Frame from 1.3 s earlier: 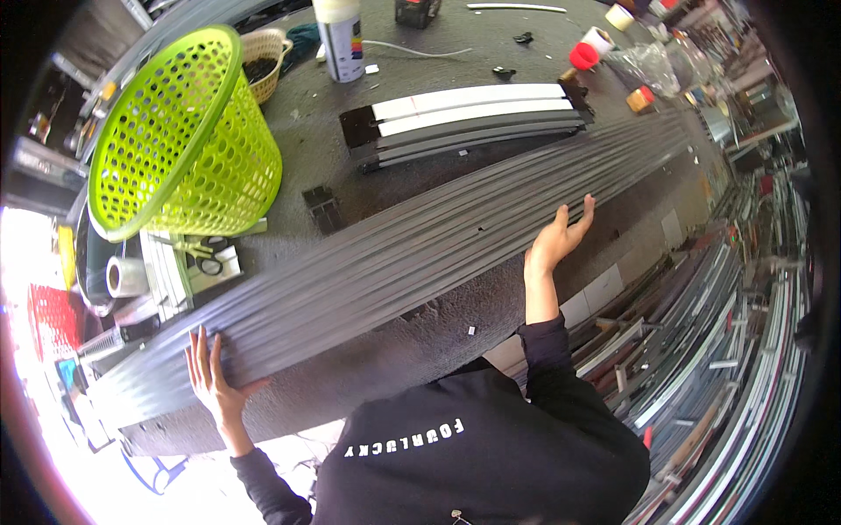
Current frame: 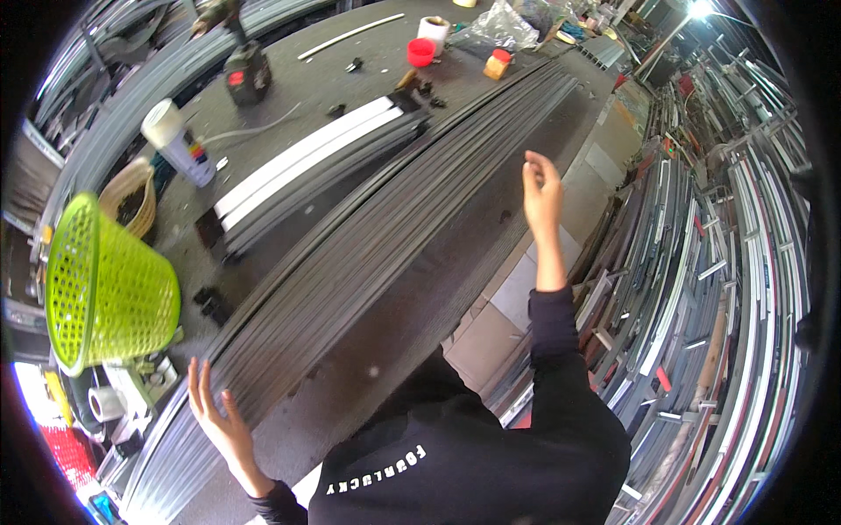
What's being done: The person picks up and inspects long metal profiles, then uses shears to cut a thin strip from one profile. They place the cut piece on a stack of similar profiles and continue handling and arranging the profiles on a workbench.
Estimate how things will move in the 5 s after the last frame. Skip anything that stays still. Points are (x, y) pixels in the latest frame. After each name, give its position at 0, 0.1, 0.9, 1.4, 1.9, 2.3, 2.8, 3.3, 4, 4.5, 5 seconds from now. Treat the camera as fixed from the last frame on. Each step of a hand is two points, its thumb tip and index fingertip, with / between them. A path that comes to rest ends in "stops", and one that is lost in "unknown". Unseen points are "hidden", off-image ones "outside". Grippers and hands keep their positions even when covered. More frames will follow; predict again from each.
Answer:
long gray metal profile with blue-white label: (346, 332) (346, 332) (346, 332) (346, 332) (344, 341) (346, 351) (357, 353) (351, 342) (357, 362) (371, 371) (384, 359)
long gray metal profile with blue-white label: hidden hidden hidden hidden (320, 333) (320, 333) (320, 333) (320, 333) (315, 328) (331, 349) (351, 327)
left hand: (224, 388)/(204, 363) (218, 358)/(195, 338) (199, 365)/(172, 358) (219, 371)/(198, 360) (285, 415)/(254, 406) (294, 426)/(280, 425) (296, 432)/(269, 422) (256, 413)/(238, 410) (255, 413)/(236, 401) (286, 428)/(259, 412) (277, 436)/(252, 405)
right hand: (526, 164)/(528, 154) (549, 133)/(549, 126) (560, 84)/(562, 83) (467, 191)/(463, 181) (395, 298)/(393, 278) (411, 301)/(389, 289) (402, 315)/(390, 297) (380, 302)/(377, 286) (398, 339)/(392, 310) (421, 339)/(410, 323) (416, 346)/(405, 330)

